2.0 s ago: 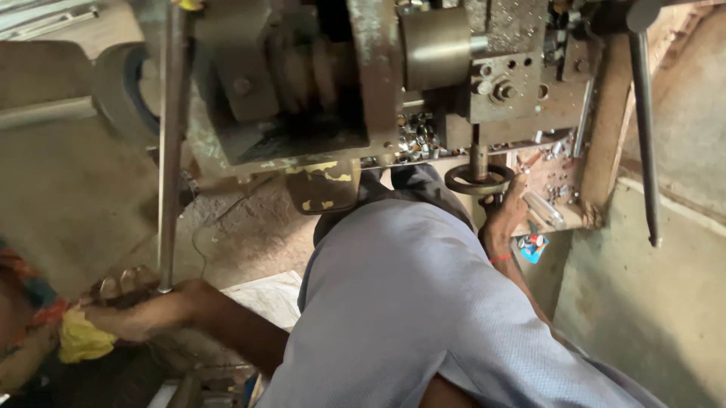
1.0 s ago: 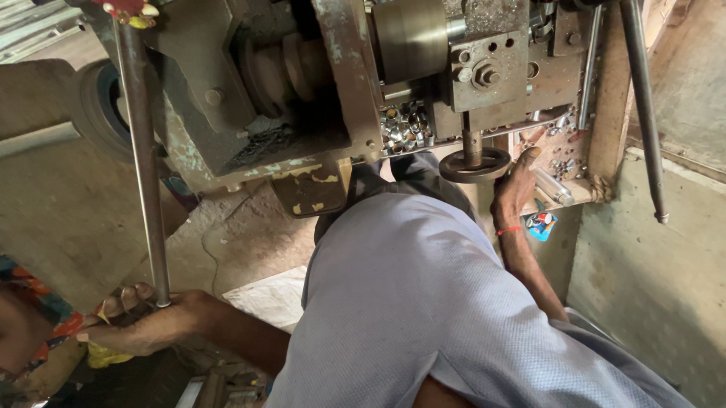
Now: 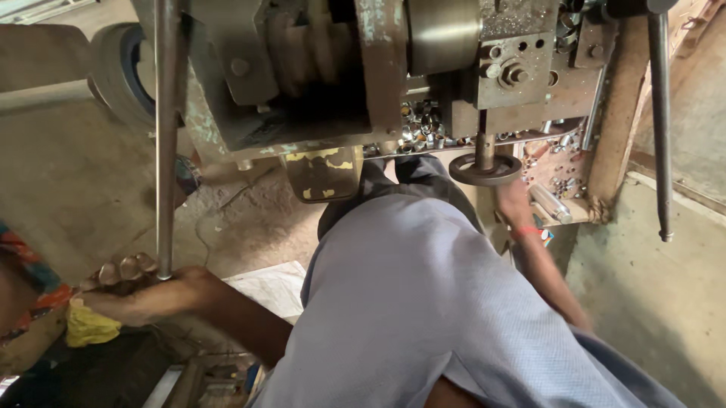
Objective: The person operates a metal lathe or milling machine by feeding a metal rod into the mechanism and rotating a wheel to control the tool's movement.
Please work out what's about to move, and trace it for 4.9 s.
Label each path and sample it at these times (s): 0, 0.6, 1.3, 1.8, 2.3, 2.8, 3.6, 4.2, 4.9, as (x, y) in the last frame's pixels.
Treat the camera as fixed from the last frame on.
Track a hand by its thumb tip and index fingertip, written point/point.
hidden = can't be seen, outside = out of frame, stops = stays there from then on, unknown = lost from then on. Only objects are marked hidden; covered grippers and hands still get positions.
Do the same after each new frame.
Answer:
long shiny steel lever: (166, 136) (188, 143) (164, 130) stops
left hand: (83, 302)/(94, 277) (117, 308)/(128, 281) (77, 301)/(105, 272) (82, 309)/(106, 272) (83, 307)/(108, 278) (89, 306)/(112, 279) (80, 310)/(106, 276) (78, 311)/(108, 282) (86, 311)/(110, 281)
right hand: (489, 170)/(483, 176) (471, 180)/(466, 170) (491, 177)/(477, 186) (548, 163)/(522, 192) (505, 173)/(490, 190) (483, 201)/(469, 194) (479, 177)/(475, 174) (548, 162)/(514, 188) (462, 180)/(462, 188)

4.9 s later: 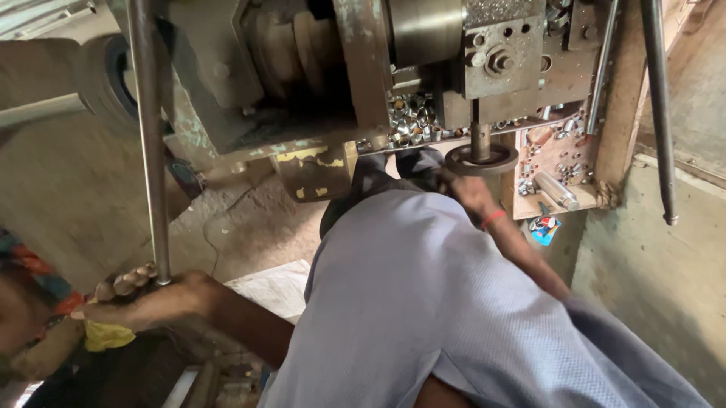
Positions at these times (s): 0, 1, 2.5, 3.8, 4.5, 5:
right hand: (458, 170)/(460, 178) (486, 171)/(476, 162) (492, 168)/(482, 167) (537, 154)/(498, 161) (520, 155)/(495, 183) (485, 176)/(473, 186)

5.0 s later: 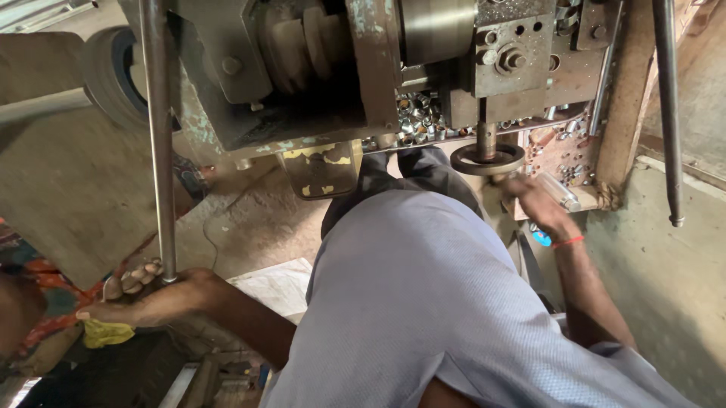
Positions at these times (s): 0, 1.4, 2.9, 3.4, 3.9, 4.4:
right hand: (491, 175)/(478, 185) (550, 144)/(510, 162) (477, 174)/(462, 166) (476, 170)/(471, 183) (548, 145)/(510, 172) (474, 169)/(467, 186)

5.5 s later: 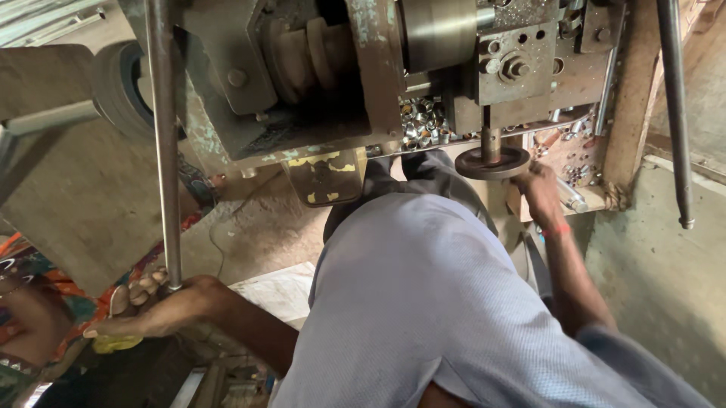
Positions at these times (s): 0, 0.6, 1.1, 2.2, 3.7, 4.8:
right hand: (495, 180)/(484, 172) (558, 151)/(519, 163) (534, 156)/(509, 183) (479, 184)/(465, 187) (473, 174)/(467, 175) (488, 172)/(482, 170)

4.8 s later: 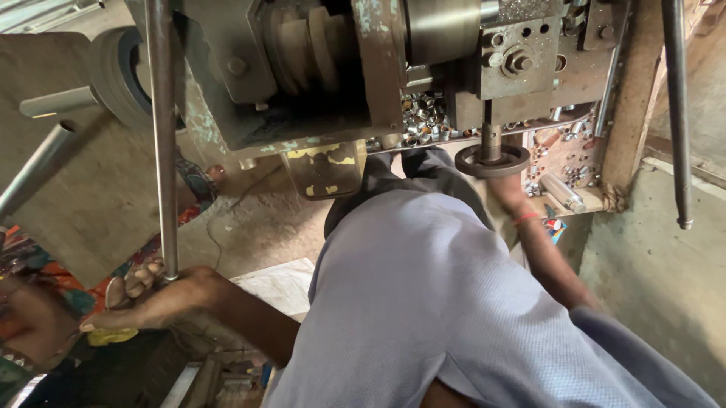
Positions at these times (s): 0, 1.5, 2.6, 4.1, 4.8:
right hand: (486, 169)/(481, 167) (482, 188)/(474, 185) (495, 179)/(489, 183) (477, 170)/(470, 166) (477, 175)/(463, 172)

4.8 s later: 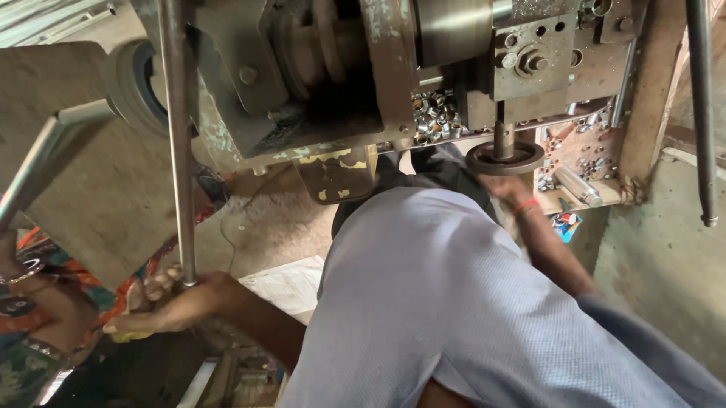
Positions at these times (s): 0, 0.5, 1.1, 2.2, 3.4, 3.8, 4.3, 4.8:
right hand: (490, 173)/(475, 170) (493, 170)/(486, 176) (571, 142)/(528, 161) (490, 163)/(482, 162) (571, 141)/(532, 164) (491, 167)/(486, 183) (487, 184)/(477, 183) (500, 177)/(493, 173)

